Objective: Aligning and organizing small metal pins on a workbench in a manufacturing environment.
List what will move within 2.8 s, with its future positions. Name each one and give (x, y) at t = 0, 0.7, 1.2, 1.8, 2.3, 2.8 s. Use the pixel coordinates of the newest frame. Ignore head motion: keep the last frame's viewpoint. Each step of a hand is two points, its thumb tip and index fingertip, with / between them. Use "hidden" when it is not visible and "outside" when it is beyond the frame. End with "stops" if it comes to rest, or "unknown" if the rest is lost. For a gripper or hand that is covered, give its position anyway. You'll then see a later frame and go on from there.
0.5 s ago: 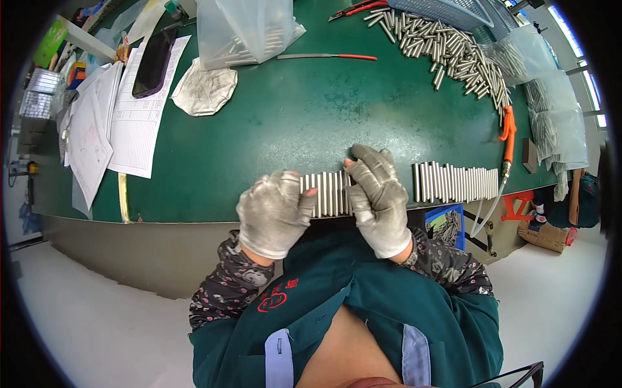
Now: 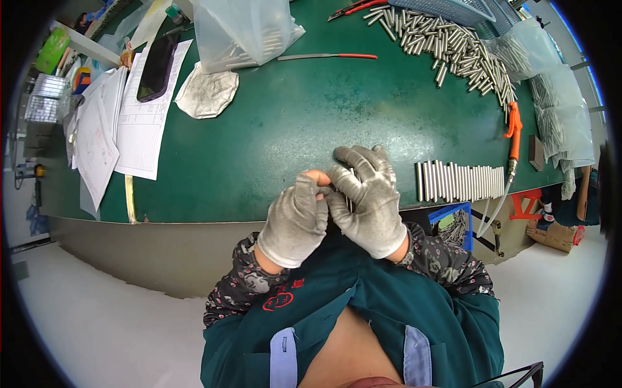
bunch of small metal pins: (347, 202) (351, 223) (364, 229) (364, 125) (357, 120) (367, 121)
left hand: (321, 198)/(325, 180) (321, 213)/(364, 199) (382, 245)/(376, 229) (381, 151)/(372, 109) (379, 147)/(365, 88) (381, 143)/(372, 75)
right hand: (333, 192)/(331, 171) (336, 228)/(333, 212) (401, 227)/(349, 199) (375, 141)/(372, 106) (365, 135)/(360, 104) (387, 134)/(380, 107)

